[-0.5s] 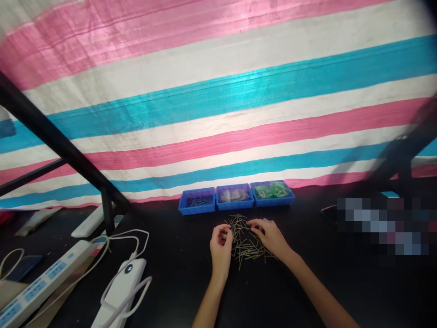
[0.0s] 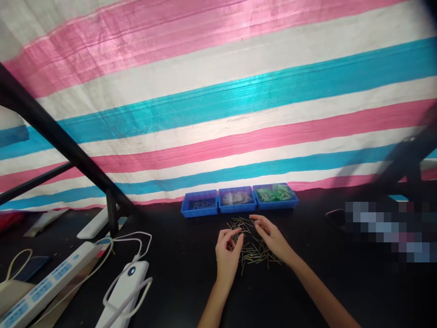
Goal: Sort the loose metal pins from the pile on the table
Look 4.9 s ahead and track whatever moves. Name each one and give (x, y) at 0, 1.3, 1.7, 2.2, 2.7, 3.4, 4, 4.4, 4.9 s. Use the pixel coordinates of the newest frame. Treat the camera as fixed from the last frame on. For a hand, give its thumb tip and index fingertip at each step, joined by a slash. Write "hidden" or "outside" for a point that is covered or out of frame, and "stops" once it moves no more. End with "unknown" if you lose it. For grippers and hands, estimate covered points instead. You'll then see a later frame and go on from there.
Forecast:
right hand: (255, 224)/(250, 217) (250, 237)/(246, 221) (248, 237)/(243, 222) (244, 239)/(241, 241) (246, 236)/(244, 239) (243, 243)/(246, 248) (248, 235)/(246, 239) stops

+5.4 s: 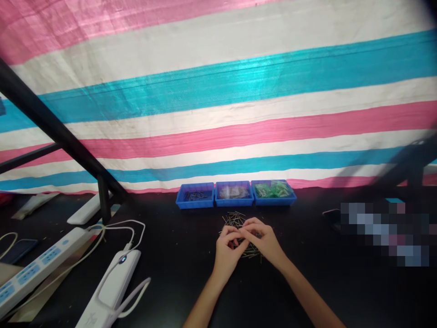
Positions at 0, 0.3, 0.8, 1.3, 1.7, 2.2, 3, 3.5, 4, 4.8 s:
thin metal pin: (241, 234) (239, 235) (242, 230) (236, 228) (239, 224) (217, 213) hidden hidden hidden hidden
left hand: (249, 240)/(249, 239) (248, 240)/(246, 240) (243, 233)/(240, 235) (235, 229)/(237, 231) (234, 232)/(227, 219) (209, 226)/(209, 219) (225, 229)/(223, 222) (230, 229)/(231, 224) (233, 231)/(234, 227) (238, 235)/(234, 223)
right hand: (242, 231)/(240, 235) (240, 234)/(238, 238) (244, 228)/(242, 230) (237, 236)/(235, 236) (241, 226)/(240, 224) (215, 214)/(216, 213) (245, 234)/(243, 217) (245, 232)/(243, 219) (245, 231)/(242, 228) (244, 227)/(242, 227)

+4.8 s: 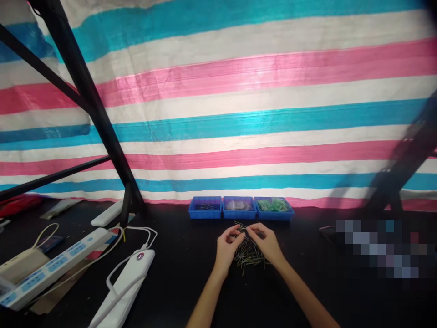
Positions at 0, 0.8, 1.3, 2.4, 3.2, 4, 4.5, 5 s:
thin metal pin: (244, 230) (241, 232) (245, 230) (239, 238) (218, 261) (223, 263) (231, 234) (235, 229)
left hand: (244, 235)/(241, 227) (242, 231)/(242, 232) (245, 234)/(246, 235) (239, 234)/(239, 236) (197, 227)/(203, 225) (199, 228)/(205, 226) (217, 223)/(221, 227) (235, 230)/(238, 231)
right hand: (249, 229)/(247, 231) (241, 239)/(240, 243) (252, 229)/(247, 229) (246, 238)/(244, 241) (228, 221)/(227, 221) (227, 261)/(226, 264) (235, 239)/(234, 244) (235, 236)/(232, 236)

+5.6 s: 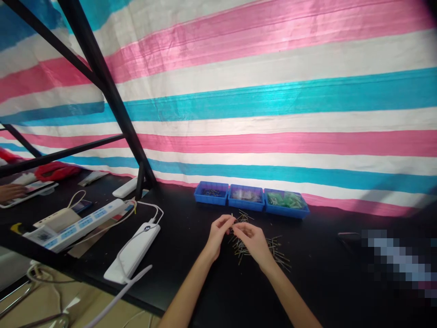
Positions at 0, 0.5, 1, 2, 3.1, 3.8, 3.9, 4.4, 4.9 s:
thin metal pin: (234, 221) (237, 219) (241, 223) (241, 221) (234, 218) (218, 194) hidden hidden hidden
left hand: (234, 219)/(236, 220) (235, 220)/(236, 220) (242, 228)/(243, 226) (239, 225)/(239, 224) (233, 218)/(232, 220) (206, 210)/(206, 207) (206, 210)/(206, 207) (218, 212)/(218, 210) (219, 214)/(218, 211)
right hand: (233, 228)/(231, 229) (241, 222)/(239, 220) (243, 220)/(240, 218) (243, 220)/(241, 219) (236, 222)/(235, 221) (221, 195)/(220, 191) (228, 202)/(226, 198) (249, 231)/(245, 224) (250, 229)/(249, 231)

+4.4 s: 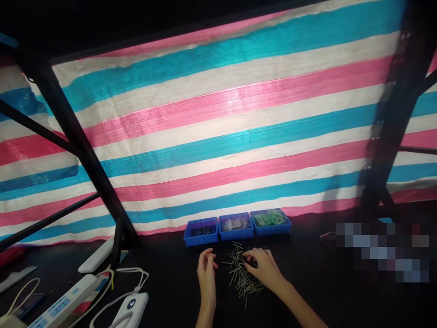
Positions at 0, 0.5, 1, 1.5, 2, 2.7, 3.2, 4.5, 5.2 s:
thin metal pin: hidden (245, 261) (240, 254) (239, 258) (236, 260) (240, 263) (225, 251) hidden hidden
left hand: (213, 252)/(212, 250) (215, 254)/(213, 251) (239, 261)/(237, 254) (238, 260)/(238, 261) (235, 259)/(237, 260) (247, 271)/(246, 267) (211, 252)/(212, 250) (225, 257)/(229, 253) (236, 259)/(237, 256)
right hand: (248, 263)/(243, 257) (248, 260)/(248, 263) (245, 251)/(242, 255) (241, 259)/(239, 260) (238, 266)/(238, 269) (239, 260)/(238, 261) (226, 248)/(225, 248) (249, 266)/(243, 262) (248, 253)/(245, 246)

